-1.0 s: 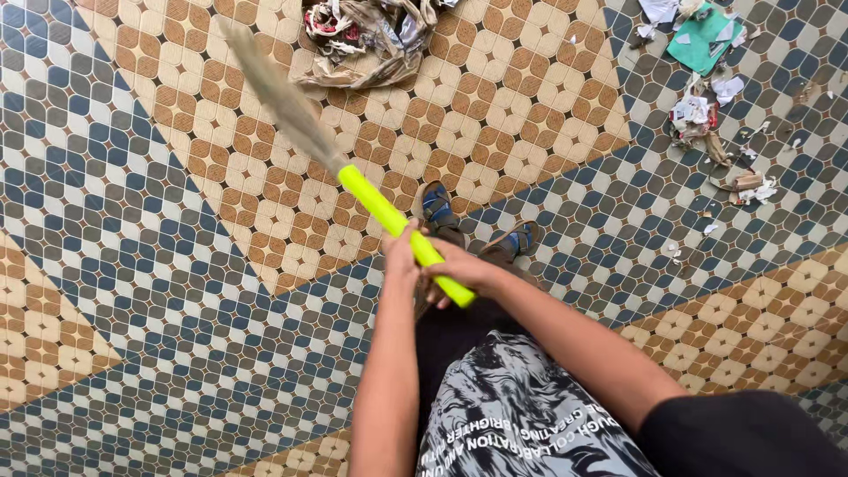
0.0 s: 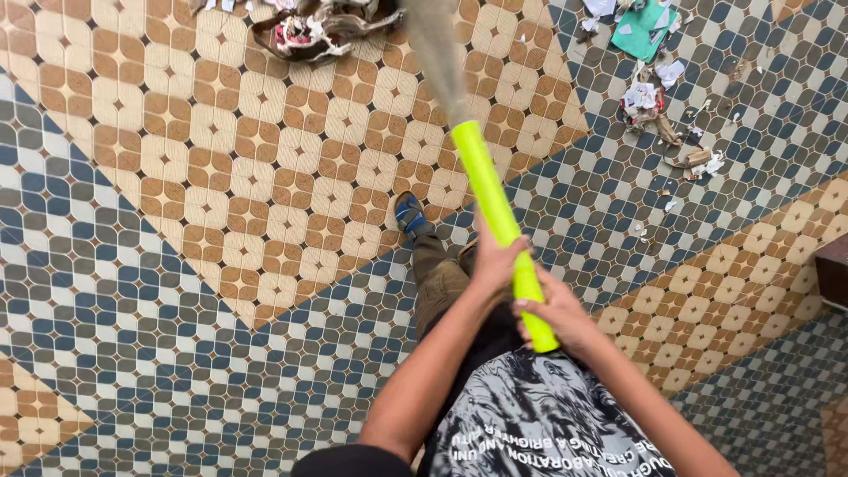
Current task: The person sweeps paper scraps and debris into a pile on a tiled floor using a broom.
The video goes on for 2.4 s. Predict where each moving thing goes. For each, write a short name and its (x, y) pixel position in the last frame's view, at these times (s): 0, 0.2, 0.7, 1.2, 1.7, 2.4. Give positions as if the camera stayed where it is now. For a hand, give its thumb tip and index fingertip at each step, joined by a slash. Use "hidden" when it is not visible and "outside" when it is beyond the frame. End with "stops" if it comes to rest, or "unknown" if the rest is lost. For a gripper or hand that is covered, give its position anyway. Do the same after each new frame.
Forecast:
grass broom with neon yellow handle: (466, 133) (363, 165) (318, 168) (462, 95) (491, 96) (334, 145)
clump of brown debris and scraps: (325, 27) (325, 27) (325, 27) outside outside outside
left hand: (524, 242)/(484, 199) (432, 247)/(394, 224) (364, 203)/(342, 190) (485, 180)/(455, 134) (505, 236)/(473, 176) (381, 251)/(349, 251)
right hand: (517, 303)/(515, 265) (443, 307)/(435, 266) (527, 305)/(529, 288) (542, 290)/(530, 282) (506, 241)/(471, 242) (407, 188)/(406, 180)

